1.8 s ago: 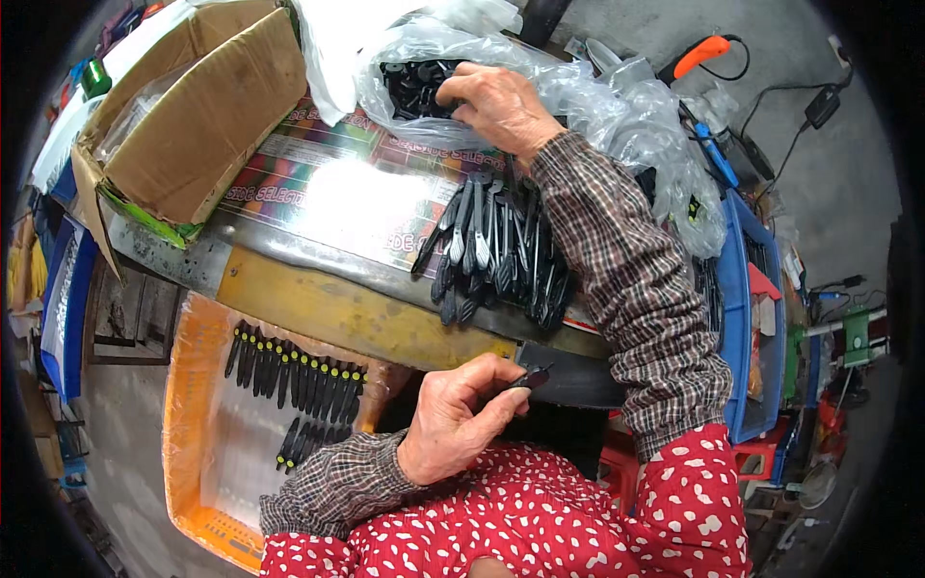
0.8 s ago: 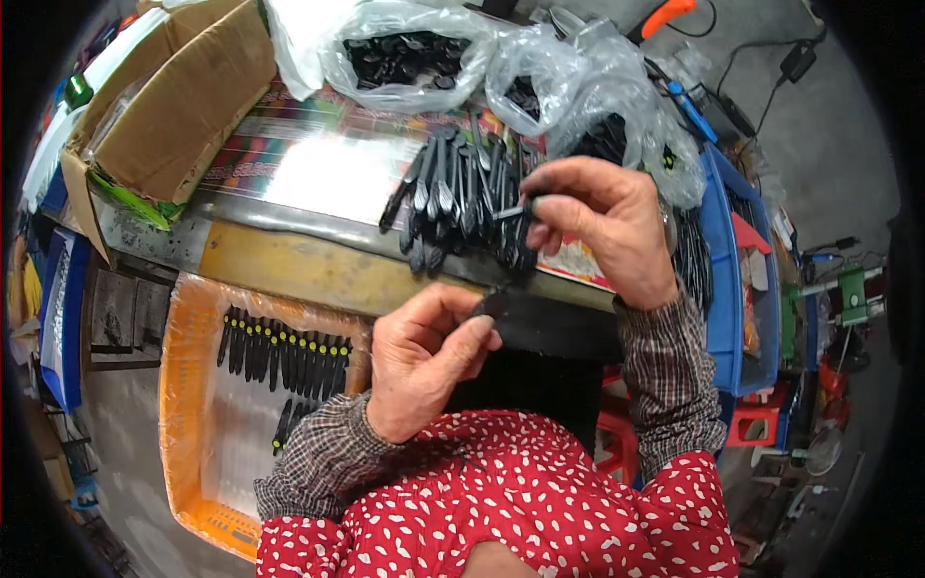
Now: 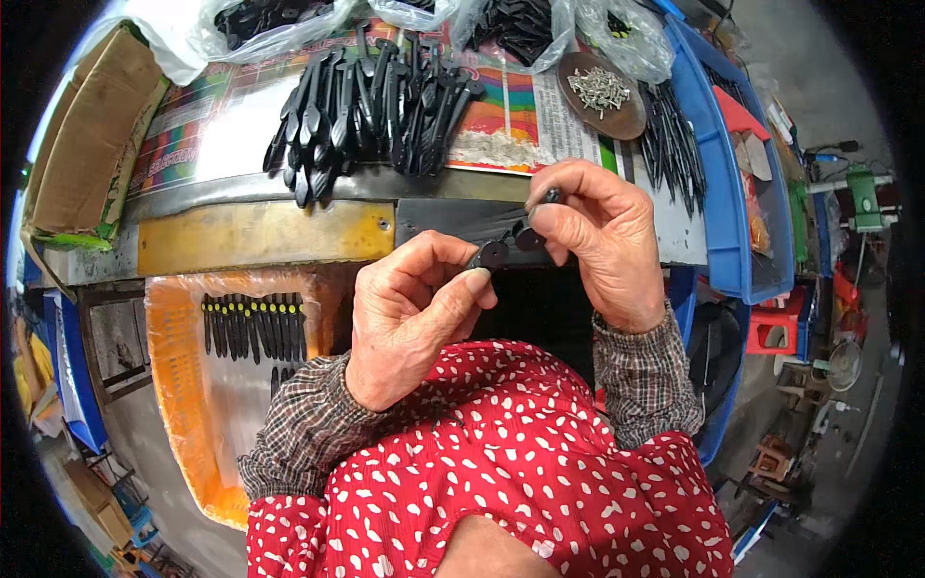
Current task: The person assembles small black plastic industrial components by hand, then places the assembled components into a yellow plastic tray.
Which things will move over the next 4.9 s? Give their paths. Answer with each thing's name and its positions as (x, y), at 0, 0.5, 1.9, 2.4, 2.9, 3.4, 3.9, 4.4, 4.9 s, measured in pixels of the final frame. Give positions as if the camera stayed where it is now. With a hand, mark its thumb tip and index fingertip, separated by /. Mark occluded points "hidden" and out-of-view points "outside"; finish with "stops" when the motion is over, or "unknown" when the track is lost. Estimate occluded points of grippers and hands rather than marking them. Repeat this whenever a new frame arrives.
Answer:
long black plastic lever with round end: (486, 259) (513, 270) (516, 291) (515, 295) (508, 295) (508, 303) (510, 313) (512, 317) (517, 298)
short black plastic piece with disc end: (536, 224) (557, 231) (552, 259) (549, 263) (552, 274) (543, 287) (530, 295) (530, 299) (539, 281)
left hand: (476, 275)/(480, 267) (504, 285)/(507, 281) (509, 303)/(515, 299) (507, 303)/(514, 303) (507, 312)/(506, 294) (500, 317)/(502, 295) (512, 320)/(512, 319) (515, 319)/(512, 323) (518, 309)/(517, 308)
right hand: (533, 211)/(534, 197) (563, 210)/(562, 215) (574, 246)/(552, 237) (565, 254)/(546, 242) (569, 269)/(553, 251) (546, 285)/(539, 271) (533, 279)/(528, 278) (533, 284)/(527, 287) (548, 273)/(540, 264)

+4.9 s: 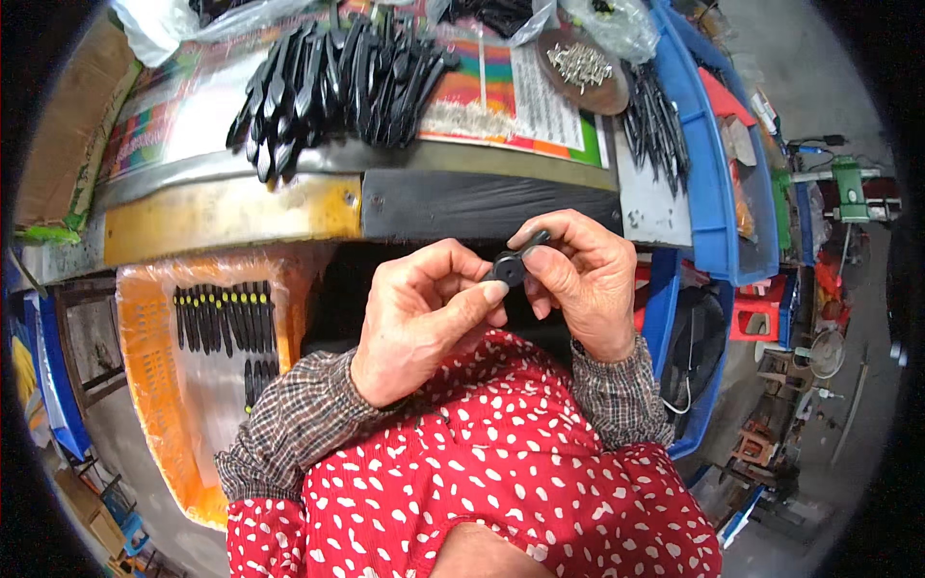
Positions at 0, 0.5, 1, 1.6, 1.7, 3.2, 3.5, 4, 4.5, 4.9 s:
long black plastic lever with round end: (494, 277) (460, 237) (458, 233) (456, 238) (455, 239) (445, 243) (456, 247) (452, 252) (476, 266) (466, 257)
short black plastic piece with disc end: (519, 259) (484, 216) (480, 212) (477, 214) (475, 215) (471, 211) (482, 213) (477, 219) (496, 248) (490, 231)
small metal screw: hidden hidden hidden hidden (582, 98) (459, 237) (466, 241) (478, 248) (490, 255) (480, 248)
left hand: (496, 290)/(494, 288) (460, 253)/(459, 249) (458, 247)/(452, 245) (454, 252)/(452, 250) (453, 250)/(450, 251) (453, 261)/(445, 251) (464, 262)/(461, 258) (461, 266)/(459, 263) (477, 278)/(480, 276) (468, 271)/(469, 268)
right hand: (529, 250)/(520, 240) (587, 117)/(600, 96) (575, 105)/(594, 85) (583, 103)/(589, 98) (585, 105)/(592, 101) (470, 246)/(485, 230) (475, 244)/(482, 209) (462, 244)/(463, 240) (493, 222)/(480, 239) (485, 232)/(478, 231)

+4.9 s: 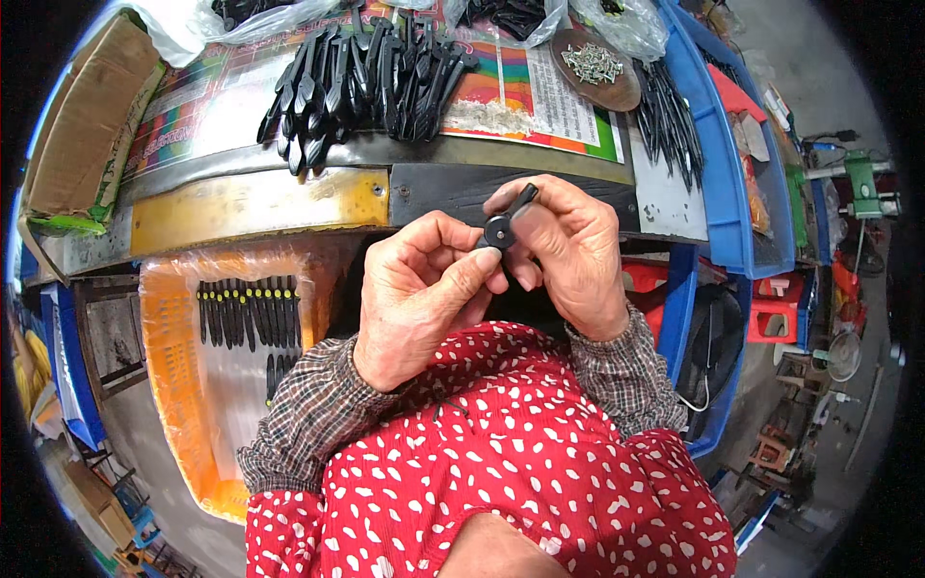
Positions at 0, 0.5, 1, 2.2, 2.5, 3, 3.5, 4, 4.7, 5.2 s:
long black plastic lever with round end: (487, 243) (477, 239) (442, 252) (256, 251) (278, 245) (313, 243) (396, 272) (368, 312) (348, 321) (334, 302)
short black plastic piece with disc end: (509, 218) (506, 206) (491, 214) (264, 213) (289, 208) (327, 209) (403, 245) (373, 287) (355, 290) (341, 248)
left hand: (489, 256)/(490, 254) (483, 252)/(484, 250) (462, 258)/(446, 209) (264, 261)/(237, 224) (282, 257)/(259, 216) (315, 265)/(307, 219) (392, 302)/(377, 264) (376, 328)/(360, 294) (354, 329)/(349, 301) (328, 289)/(332, 259)
right hand: (504, 218)/(498, 218) (490, 230)/(488, 217) (479, 231)/(477, 204) (528, 166)/(526, 159) (608, 78)/(608, 78) (616, 14)/(621, 10) (645, 16)/(642, 4) (641, 10)/(643, 1) (668, 6)/outside (610, 36)/(604, 24)

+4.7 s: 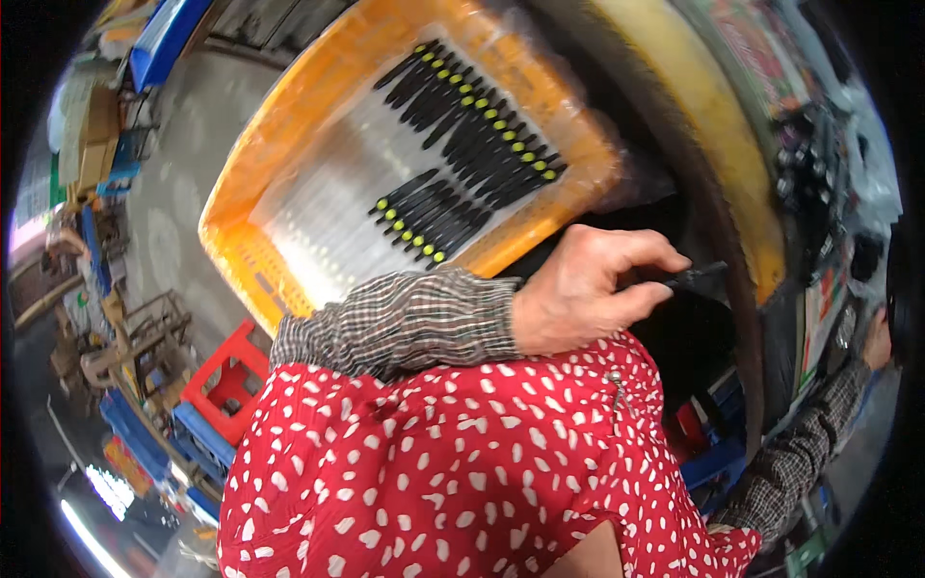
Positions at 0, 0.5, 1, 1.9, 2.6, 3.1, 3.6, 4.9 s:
long black plastic lever with round end: (658, 277) (681, 260) (710, 304) (737, 311) (742, 316) (742, 305) (751, 338) (747, 338)
short black plastic piece with disc end: (699, 272) (721, 232) (745, 281) (768, 312) (770, 314) (765, 296) (778, 329) (773, 332)
small black cap with yellow-green dot: hidden (870, 300) (804, 333) hidden (808, 333) (793, 341) (771, 350) (754, 344)
left hand: (659, 291)/(677, 268) (689, 246)/(705, 228) (720, 293)/(731, 277) (726, 314)/(765, 304) (735, 324)/(755, 300) (732, 311)/(748, 292) (747, 336)/(760, 323) (741, 339)/(756, 324)
right hand: (885, 303)/(892, 302) (875, 317)/(878, 304) (798, 349)/(812, 340) (802, 338)/(809, 337) (808, 342)/(815, 333) (808, 347)/(817, 342) (770, 357)/(783, 346) (759, 345)/(789, 326)

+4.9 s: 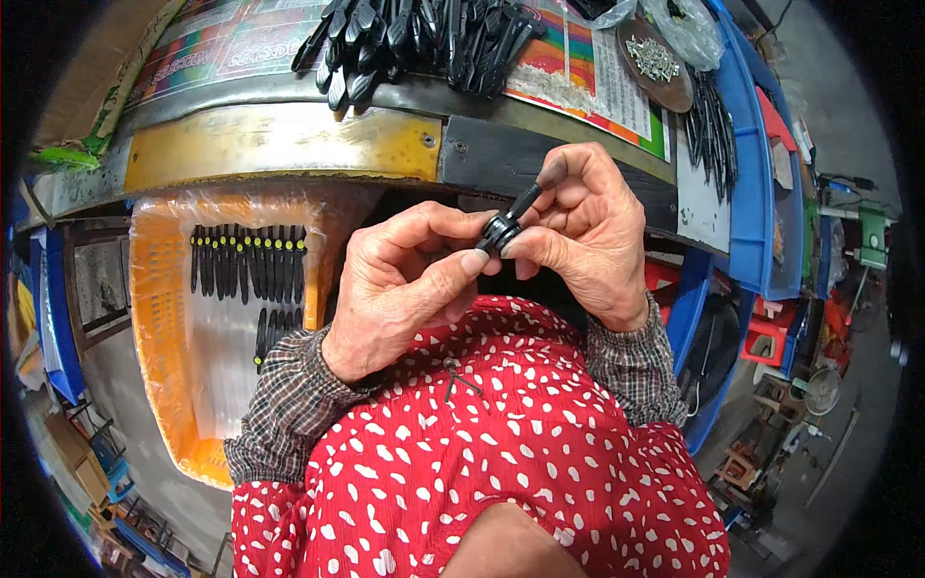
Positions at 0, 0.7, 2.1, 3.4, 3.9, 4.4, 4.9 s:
long black plastic lever with round end: (484, 249) (481, 250) (500, 242) (481, 227) (488, 222) (491, 227) (492, 232)
short black plastic piece with disc end: (517, 208) (515, 214) (533, 202) (507, 184) (514, 180) (520, 183) (520, 190)
small black cap with yellow-green dot: (507, 240) (503, 241) (527, 234) (507, 213) (506, 208) (508, 217) (513, 219)
left hand: (474, 258)/(486, 224) (473, 262)/(487, 224) (488, 258)/(500, 225) (474, 246)/(485, 206) (479, 246)/(491, 205) stops
right hand: (512, 237)/(543, 177) (508, 240)/(551, 179) (531, 235)/(564, 200) (488, 224)/(528, 210) (493, 218)/(528, 215) (505, 208)/(533, 203) (529, 194)/(577, 117)

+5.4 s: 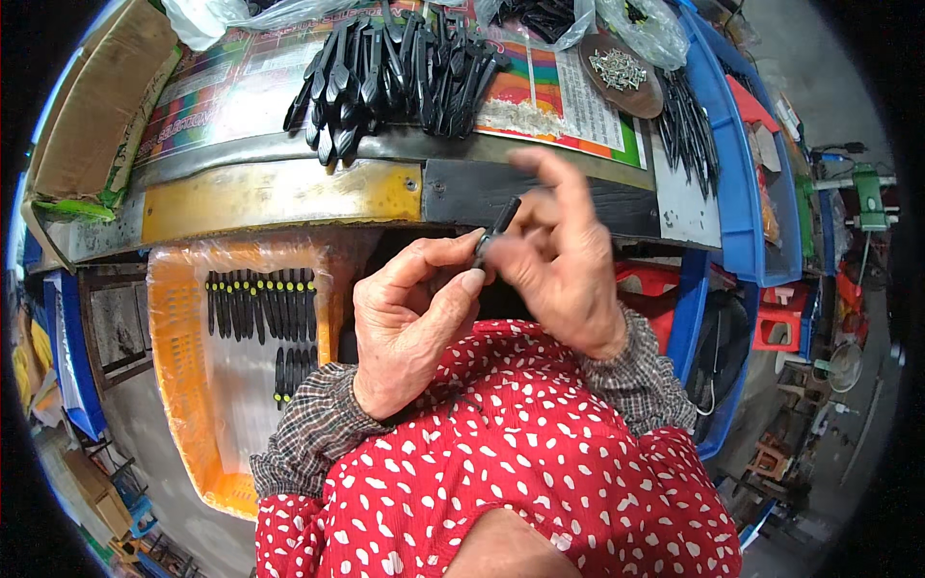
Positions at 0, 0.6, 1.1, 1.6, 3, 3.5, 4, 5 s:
long black plastic lever with round end: (478, 260) (469, 261) (464, 254) (470, 254) (468, 256) (466, 250) (472, 259) (260, 357)
short black plastic piece with disc end: (503, 221) (492, 221) (487, 209) (491, 206) (490, 213) (484, 215) (488, 218) (228, 335)
small black cap with yellow-green dot: (488, 249) (488, 250) (483, 239) (478, 237) (483, 238) (478, 239) (490, 235) (232, 336)
left hand: (470, 283)/(477, 243) (461, 282)/(467, 245) (461, 276)/(464, 237) (466, 274)/(470, 235) (466, 277)/(470, 240) (460, 276)/(465, 242) (469, 275)/(472, 238) (244, 339)/(239, 336)
right hand: (491, 242)/(529, 152) (476, 267)/(508, 232) (462, 253)/(499, 237) (470, 246)/(501, 239) (473, 246)/(503, 248) (472, 251)/(495, 233) (491, 235)/(509, 242) (437, 273)/(454, 270)

